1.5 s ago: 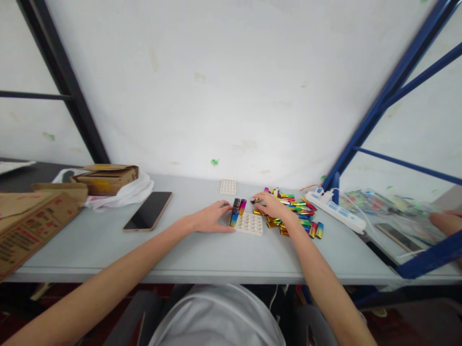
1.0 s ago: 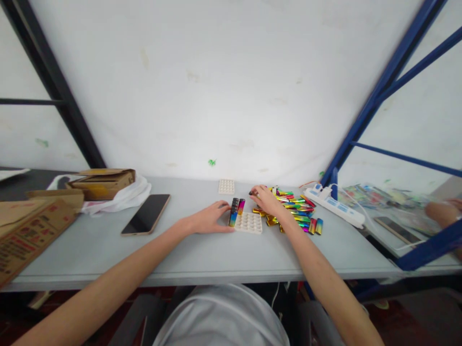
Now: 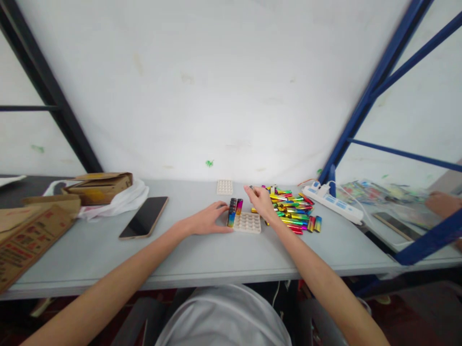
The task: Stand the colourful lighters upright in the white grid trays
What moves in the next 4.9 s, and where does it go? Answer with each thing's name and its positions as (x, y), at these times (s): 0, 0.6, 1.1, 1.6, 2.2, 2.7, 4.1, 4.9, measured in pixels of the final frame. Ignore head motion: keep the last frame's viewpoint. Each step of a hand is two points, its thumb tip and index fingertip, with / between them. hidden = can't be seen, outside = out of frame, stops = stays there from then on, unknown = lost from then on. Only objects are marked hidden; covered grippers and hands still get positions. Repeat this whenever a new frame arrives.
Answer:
silver and gold lighter: (253, 190) (251, 193) (252, 192) (239, 207) stops
blue and gold lighter: hidden hidden hidden hidden hidden (266, 200) (255, 187) (254, 194)
right hand: (244, 187)/(254, 200) (243, 191)/(252, 202) (247, 186)/(245, 190) (237, 208)/(238, 204) (245, 195)/(245, 195) (261, 205)/(260, 202) (252, 183)/(251, 188) (252, 184)/(255, 199)

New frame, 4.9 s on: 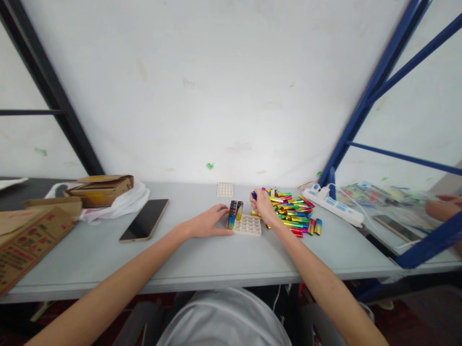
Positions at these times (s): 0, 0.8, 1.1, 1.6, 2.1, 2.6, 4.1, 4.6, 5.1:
blue and gold lighter: (254, 197) (253, 194) (250, 194) (240, 212) stops
magenta and gold lighter: hidden hidden hidden hidden hidden (266, 193) (256, 193) (256, 194) (245, 201)
right hand: (253, 186)/(255, 201) (254, 182)/(246, 196) (244, 193)/(247, 195) (236, 209)/(240, 206) (239, 201)/(242, 203) (261, 195)/(260, 192) (248, 189)/(256, 200) (248, 190)/(255, 201) (243, 198)/(242, 202)

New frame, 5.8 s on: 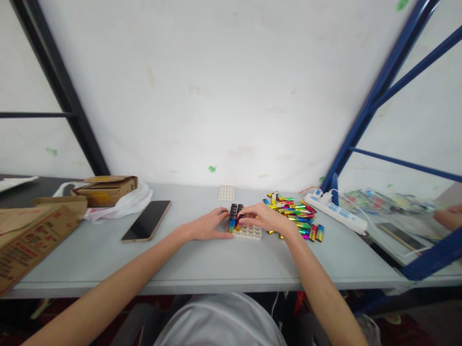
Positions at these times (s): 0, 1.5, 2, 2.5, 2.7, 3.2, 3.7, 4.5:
blue and gold lighter: hidden (259, 192) (257, 196) (255, 195) (252, 200) (237, 225) stops
right hand: (239, 222)/(234, 223) (252, 186)/(256, 199) (250, 191)/(256, 204) (247, 191)/(250, 200) (247, 193)/(245, 198) (238, 221)/(237, 216) (252, 194)/(253, 198) (265, 201)/(266, 200)

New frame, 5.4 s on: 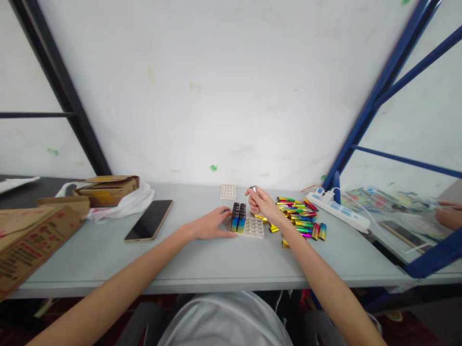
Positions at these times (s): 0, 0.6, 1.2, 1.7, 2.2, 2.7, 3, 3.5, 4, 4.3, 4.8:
silver and gold lighter: (254, 193) (255, 201) (254, 203) (247, 210) stops
silver and gold lighter: hidden hidden hidden hidden (255, 213) (255, 208) (254, 195) (257, 196) stops
right hand: (249, 190)/(247, 197) (248, 197)/(254, 208) (248, 194)/(252, 205) (245, 206)/(251, 213) (255, 208)/(252, 206) (258, 209)/(258, 208) (257, 197)/(256, 195) (257, 191)/(253, 193) (255, 195)/(263, 206) (253, 194)/(261, 206) (252, 194)/(255, 201)

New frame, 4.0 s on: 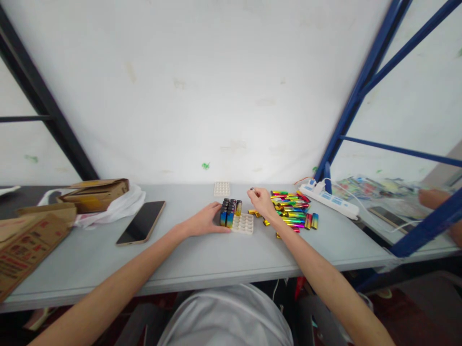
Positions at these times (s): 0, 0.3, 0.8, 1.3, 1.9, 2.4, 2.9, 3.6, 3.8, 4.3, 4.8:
silver and gold lighter: (253, 192) (252, 192) (251, 190) (240, 208) stops
green and gold lighter: hidden hidden hidden hidden hidden hidden hidden (271, 193) (268, 185) (253, 192) (250, 195)
right hand: (247, 190)/(256, 200) (245, 189)/(254, 201) (244, 189)/(247, 196) (236, 204)/(237, 202) (236, 207)/(239, 203) (235, 210)/(238, 205) (277, 189)/(274, 185) (269, 193)/(268, 194) (265, 185)/(262, 186) (249, 186)/(248, 196) (246, 183)/(252, 201)

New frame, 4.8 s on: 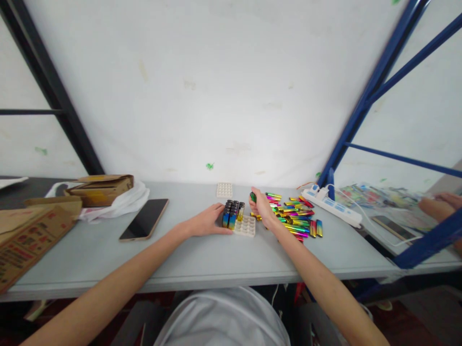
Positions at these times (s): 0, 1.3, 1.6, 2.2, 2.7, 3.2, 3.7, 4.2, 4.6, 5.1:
green and gold lighter: (253, 197) (251, 198) (240, 214) stops
red and gold lighter: hidden hidden hidden hidden hidden (305, 203) (304, 200) (299, 193) (271, 183) (254, 187)
right hand: (250, 185)/(255, 203) (247, 192)/(246, 194) (238, 206)/(243, 206) (239, 210)/(242, 208) (239, 209)/(242, 209) (245, 202)/(247, 202) (306, 200)/(305, 201) (296, 195)/(296, 195) (265, 183)/(266, 186) (248, 184)/(250, 194)

